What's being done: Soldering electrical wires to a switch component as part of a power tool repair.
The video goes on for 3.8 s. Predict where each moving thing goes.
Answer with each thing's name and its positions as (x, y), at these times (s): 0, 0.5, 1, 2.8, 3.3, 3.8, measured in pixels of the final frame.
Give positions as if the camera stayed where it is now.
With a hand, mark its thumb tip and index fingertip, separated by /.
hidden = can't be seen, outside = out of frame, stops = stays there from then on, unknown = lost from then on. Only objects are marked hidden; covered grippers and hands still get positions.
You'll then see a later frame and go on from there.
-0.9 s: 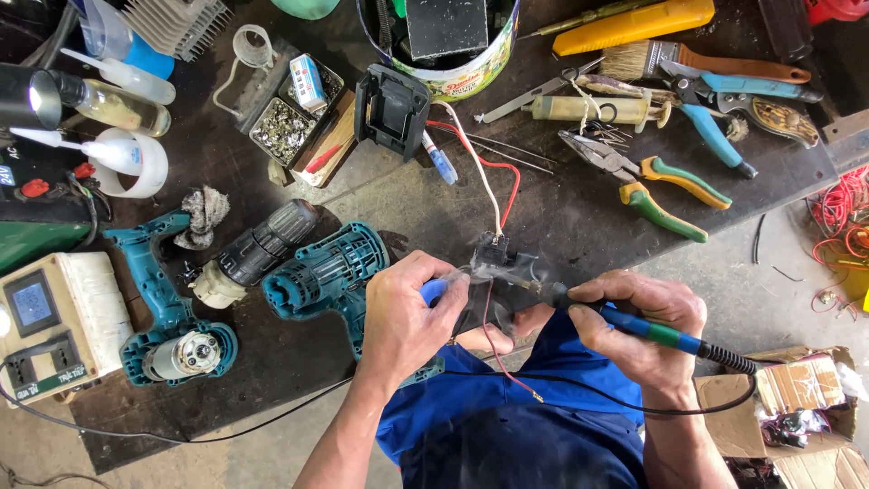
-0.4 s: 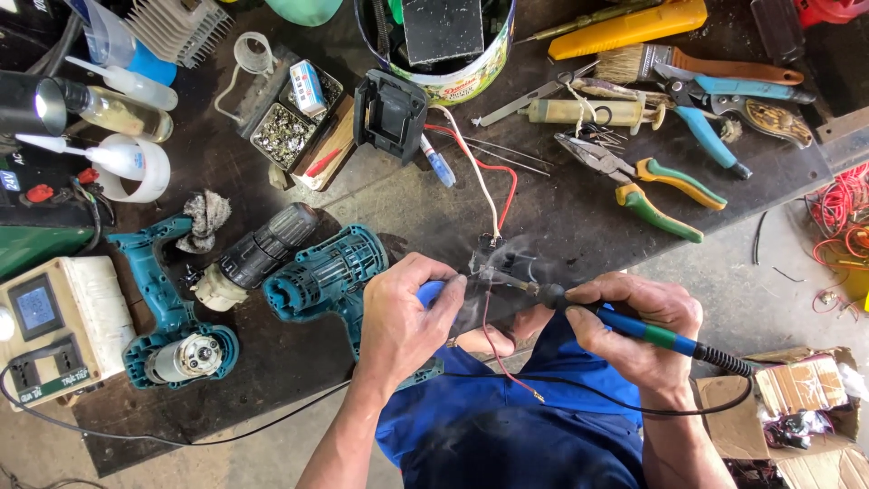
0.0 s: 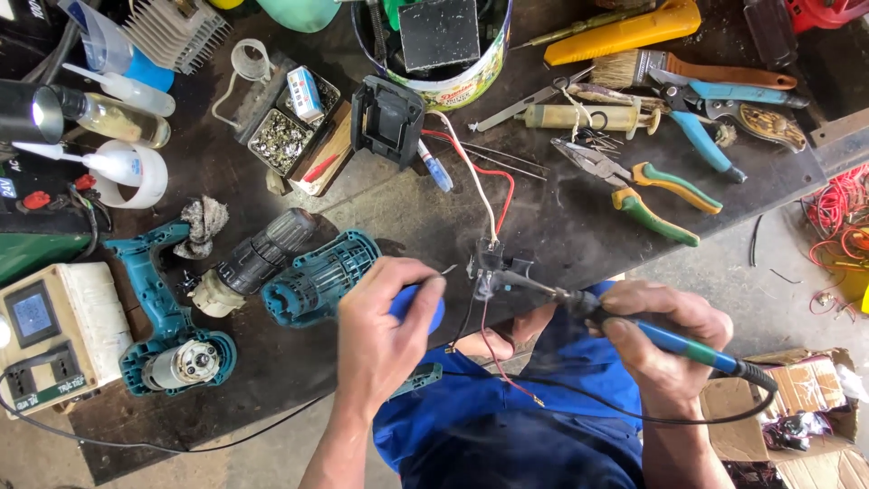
blue and green soldering iron: (641, 330) (670, 336) (642, 355) (260, 115) stops
blue solder wire spool: (418, 307) (384, 252) (427, 205) (428, 217) stops
black trigger switch with wires: (497, 269) (497, 269) (497, 269) (497, 269) (504, 270) (535, 279)
left hand: (436, 283)/(437, 283) (379, 242)/(384, 218) (423, 203)/(411, 168) unknown
right hand: (607, 321)/(612, 309) (675, 352)/(673, 333) (627, 370)/(631, 353) (511, 236)/(521, 170) (506, 303)/(525, 253) (549, 296)/(546, 268)

